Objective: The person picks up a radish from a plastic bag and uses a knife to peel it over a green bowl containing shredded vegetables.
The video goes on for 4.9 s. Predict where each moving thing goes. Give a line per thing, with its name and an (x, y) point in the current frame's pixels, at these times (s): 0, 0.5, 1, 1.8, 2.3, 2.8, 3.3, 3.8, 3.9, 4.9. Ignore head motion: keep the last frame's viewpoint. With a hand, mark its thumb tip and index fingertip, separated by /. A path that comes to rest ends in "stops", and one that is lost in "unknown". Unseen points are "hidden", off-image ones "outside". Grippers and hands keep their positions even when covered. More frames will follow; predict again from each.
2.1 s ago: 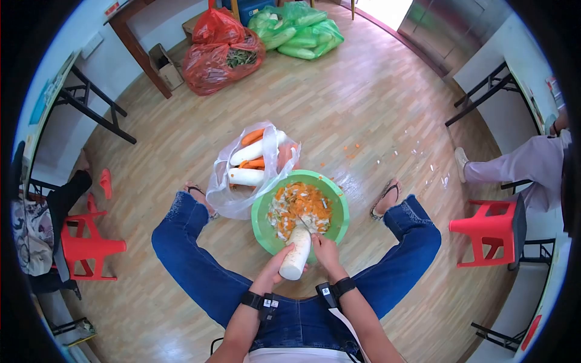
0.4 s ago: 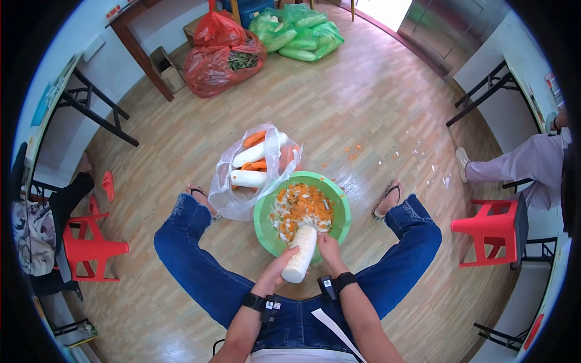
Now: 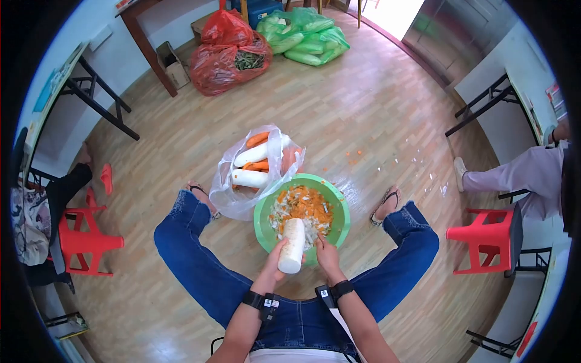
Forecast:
white radish: (292, 246) (292, 246) (293, 248) (293, 248) (293, 250) (300, 249) (299, 246) (299, 256) stops
small knife: (317, 233) (306, 228) (306, 230) (304, 230) (305, 231) (319, 230) (316, 223) (316, 235) (313, 235) (310, 221)
left hand: (285, 239)/(299, 241) (280, 238)/(300, 241) (282, 239)/(301, 242) (281, 240)/(301, 242) (283, 240)/(302, 243) (289, 242)/(307, 247) (291, 242)/(306, 243) (293, 250)/(303, 249) stops

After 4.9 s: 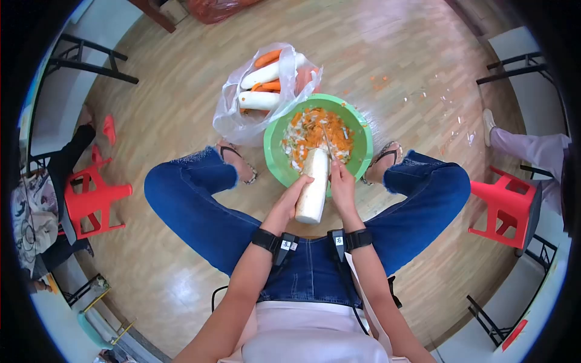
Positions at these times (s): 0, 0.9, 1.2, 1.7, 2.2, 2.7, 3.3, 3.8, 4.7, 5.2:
small knife: (329, 147) (305, 174) (305, 170) (304, 171) (307, 174) (305, 165) (308, 167) (320, 163) (312, 156) (314, 160)
left hand: (311, 178)/(319, 183) (290, 157)/(311, 163) (293, 159)/(313, 165) (290, 159)/(310, 164) (297, 162)/(314, 170) (298, 164)/(313, 175) (298, 164)/(315, 173) (305, 168)/(319, 179) stops
right hand: (335, 164)/(332, 160) (323, 187)/(318, 178) (323, 183)/(320, 174) (320, 187)/(321, 181) (322, 187)/(324, 184) (319, 179)/(321, 177) (322, 182)/(320, 174) (329, 171)/(327, 162) (324, 168)/(322, 161) (324, 172)/(323, 166)

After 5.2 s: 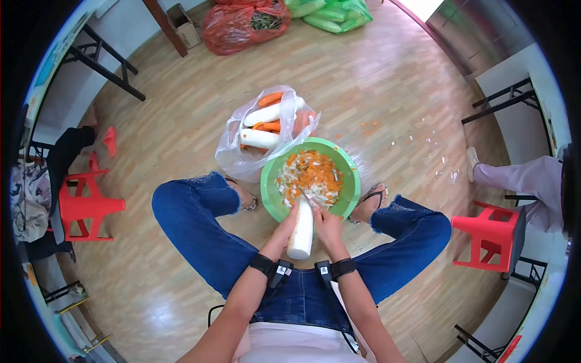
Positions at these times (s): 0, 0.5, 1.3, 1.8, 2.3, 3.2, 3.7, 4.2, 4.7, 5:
white radish: (300, 229) (300, 231) (300, 231) (300, 221) (298, 220) (298, 220) (300, 225) (300, 223) (296, 211) (294, 213)
small knife: (308, 198) (304, 200) (304, 194) (297, 207) (294, 202) (293, 204) (300, 202) (303, 200) (299, 206) (295, 210)
left hand: (296, 203)/(310, 215) (297, 205)/(309, 218) (298, 207)/(307, 220) (290, 202)/(303, 210) (290, 204)/(301, 209) (292, 200)/(302, 208) (297, 204)/(308, 213) (295, 203)/(307, 210) (284, 194)/(302, 199) (279, 193)/(299, 198)
right hand: (316, 209)/(315, 203) (315, 213)/(314, 205) (315, 206)/(314, 200) (311, 218)/(308, 210) (307, 213)/(305, 204) (311, 217)/(309, 208) (313, 215)/(312, 206) (315, 213)/(314, 205) (313, 220)/(311, 213) (311, 224)/(308, 216)

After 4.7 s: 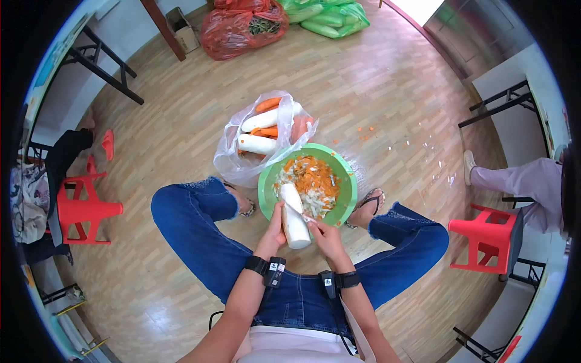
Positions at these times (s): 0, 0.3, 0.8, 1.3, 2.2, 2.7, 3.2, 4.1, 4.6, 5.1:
white radish: (293, 217) (291, 219) (296, 222) (298, 224) (295, 223) (299, 229) stops
small knife: (296, 212) (292, 216) (299, 201) (302, 205) (296, 212) (305, 204) (300, 202) (315, 199) (318, 201) (314, 200)
left hand: (281, 200)/(299, 205) (276, 199)/(296, 204) (285, 201)/(302, 207) (288, 202)/(307, 208) (285, 203)/(302, 210) (291, 207)/(307, 216) (290, 206)/(306, 214) (296, 209)/(311, 220) stops
right hand: (310, 226)/(308, 219) (308, 230)/(306, 222) (312, 215)/(311, 206) (315, 220)/(313, 212) (312, 225)/(309, 219) (314, 218)/(313, 215) (312, 216)/(311, 212) (320, 210)/(319, 212) stops

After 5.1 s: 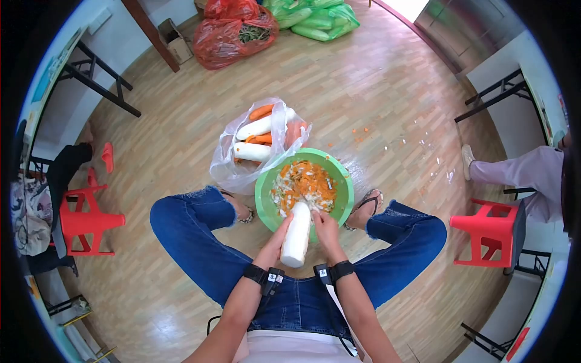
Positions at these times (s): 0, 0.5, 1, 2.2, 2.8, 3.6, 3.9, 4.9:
small knife: (309, 204) (316, 197) (311, 203) (290, 216) (295, 212) (312, 205) (304, 208) (310, 207)
left hand: (291, 213)/(306, 223) (285, 208)/(301, 215) (284, 208)/(298, 214) (280, 208)/(297, 212) (283, 210)/(301, 215) (290, 213)/(307, 220) stops
right hand: (315, 213)/(315, 216) (320, 211)/(321, 213) (314, 218)/(315, 205) (306, 229)/(303, 220) (310, 225)/(307, 218) (320, 216)/(317, 213) (315, 221)/(312, 218) (317, 216)/(315, 214)

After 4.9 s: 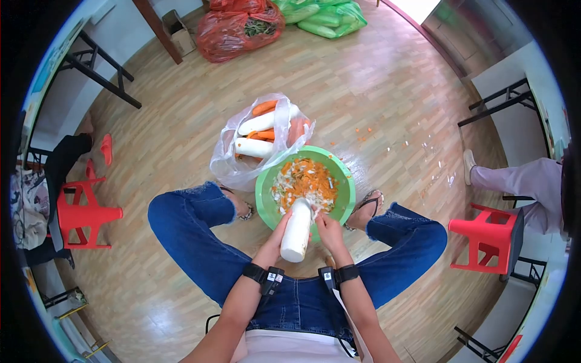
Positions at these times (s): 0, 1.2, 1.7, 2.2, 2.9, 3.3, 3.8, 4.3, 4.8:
small knife: (311, 207) (289, 219) (303, 205) (305, 204) (323, 205) (293, 220) (297, 215) (295, 220) (296, 221)
left hand: (290, 211)/(307, 217) (278, 209)/(296, 215) (288, 212)/(303, 218) (293, 215)/(307, 223) (289, 209)/(304, 216) (279, 207)/(296, 209) (283, 209)/(300, 214) (288, 212)/(302, 219) (287, 215)/(301, 221)
right hand: (318, 217)/(316, 214) (304, 231)/(302, 226) (312, 219)/(309, 212) (315, 219)/(314, 214) (321, 215)/(323, 209) (309, 230)/(310, 239) (311, 226)/(313, 236) (309, 228)/(313, 240) (311, 227)/(317, 239)

